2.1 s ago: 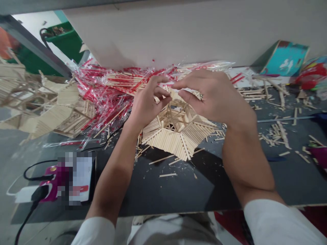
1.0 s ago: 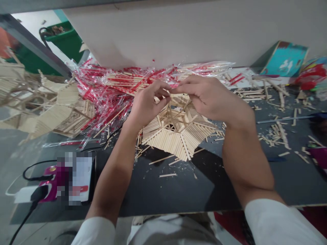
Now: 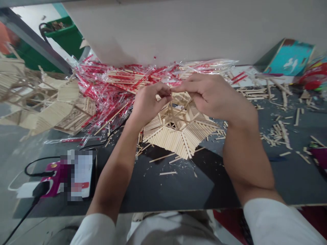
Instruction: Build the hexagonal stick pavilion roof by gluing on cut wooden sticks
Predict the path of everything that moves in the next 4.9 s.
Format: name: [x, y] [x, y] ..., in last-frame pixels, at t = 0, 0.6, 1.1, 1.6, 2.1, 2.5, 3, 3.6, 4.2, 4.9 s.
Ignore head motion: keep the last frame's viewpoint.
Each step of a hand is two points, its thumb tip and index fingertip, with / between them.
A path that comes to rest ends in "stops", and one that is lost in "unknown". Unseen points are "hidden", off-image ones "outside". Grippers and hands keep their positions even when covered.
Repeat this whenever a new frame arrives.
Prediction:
hexagonal wooden stick pavilion: [177, 127] [177, 127] [177, 127] [177, 127] [176, 122] [177, 124] [182, 144] [184, 147] [180, 135] [180, 125]
left hand: [169, 98]/[170, 95] [167, 98]/[171, 95] [161, 98]/[167, 97] [148, 100]/[149, 98] [144, 121]/[137, 115] [148, 118]/[147, 113] [144, 132]/[150, 122] [145, 135]/[150, 123] [151, 120]/[147, 116] [141, 127]/[139, 121]
right hand: [191, 92]/[171, 95] [188, 92]/[168, 93] [189, 90]/[169, 85] [221, 71]/[198, 69] [206, 84]/[197, 85] [194, 89]/[194, 97] [221, 129]/[206, 111] [221, 134]/[217, 124] [211, 121]/[212, 116] [198, 109]/[197, 101]

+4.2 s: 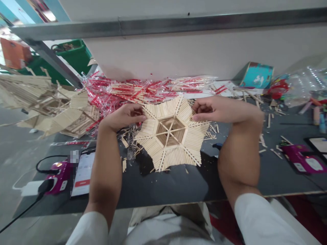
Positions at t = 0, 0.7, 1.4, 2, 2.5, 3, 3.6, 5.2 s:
hexagonal wooden stick pavilion: [171, 134] [171, 127] [170, 121] [169, 118] stops
short cut wooden stick: [162, 170] [162, 170] [162, 170] [162, 170] [162, 170] [165, 149] [170, 112] [139, 94]
left hand: [147, 121]/[144, 118] [140, 127]/[138, 123] [144, 114]/[144, 108] [144, 106]/[143, 102] unknown
right hand: [191, 120]/[194, 118] [186, 113]/[186, 108] [183, 108]/[187, 102] [187, 108]/[196, 112] unknown

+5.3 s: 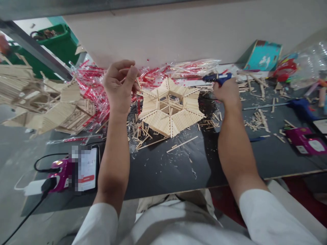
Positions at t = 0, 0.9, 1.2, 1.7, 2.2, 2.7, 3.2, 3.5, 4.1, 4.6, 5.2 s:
blue hot glue gun: hidden [186, 65] [186, 67] [185, 70] [185, 71] [187, 70] [190, 67] [201, 55] [216, 96] [222, 97] [222, 97]
short cut wooden stick: [138, 82] [146, 80] [148, 81] [146, 81] [146, 81] [146, 82] [147, 82] [148, 83] [148, 83] [158, 85] [164, 88]
left hand: [136, 68]/[131, 65] [148, 78]/[144, 70] [153, 79]/[146, 70] [152, 80]/[145, 72] [151, 82]/[145, 72] [153, 81]/[145, 72] [152, 81]/[146, 72] [152, 80]/[146, 72] [151, 74]/[145, 70] [158, 74]/[152, 71] [170, 78]/[158, 77]

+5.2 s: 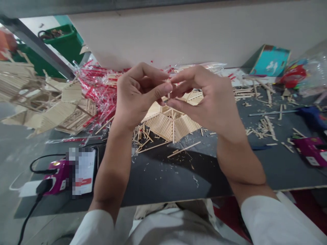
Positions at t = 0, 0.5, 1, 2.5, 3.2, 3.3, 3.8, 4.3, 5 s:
short cut wooden stick: [169, 92] [179, 80] [193, 89] [177, 90] [174, 91] stops
left hand: [177, 83]/[163, 81] [173, 84]/[164, 84] [185, 103]/[181, 108] [149, 103]/[147, 98] [149, 100]/[147, 97] stops
right hand: [167, 103]/[171, 86] [183, 81]/[185, 77] [189, 84]/[190, 76] [178, 87]/[179, 81] [174, 89]/[178, 83] [174, 89]/[177, 84] [174, 89]/[175, 85] stops

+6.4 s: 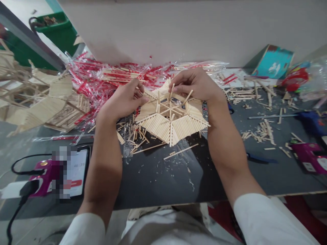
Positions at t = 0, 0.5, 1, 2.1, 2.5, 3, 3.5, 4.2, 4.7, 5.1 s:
right hand: [171, 92]/[172, 88] [171, 92]/[171, 88] [171, 91]/[171, 89] [169, 91]/[172, 88] [169, 91]/[173, 88] [169, 91]/[172, 88] [170, 91]/[172, 88] [170, 90]/[172, 88] [171, 90]/[172, 84] [172, 87]/[172, 81]

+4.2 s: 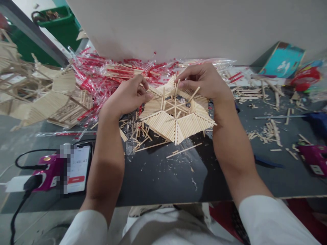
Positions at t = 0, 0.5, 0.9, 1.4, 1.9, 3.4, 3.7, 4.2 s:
left hand: [151, 98]/[148, 92] [150, 98]/[147, 92] [151, 98]/[147, 91] [151, 99]/[147, 92] [150, 99]/[147, 92] [127, 106]/[126, 92] [148, 142]/[150, 139] [170, 158]/[168, 154]
right hand: [176, 87]/[177, 84] [176, 86]/[177, 81] [178, 83]/[178, 77] [192, 70]/[190, 67] [221, 77]/[210, 79] [219, 112]/[217, 106] [223, 133]/[223, 127] [209, 130]/[212, 124]

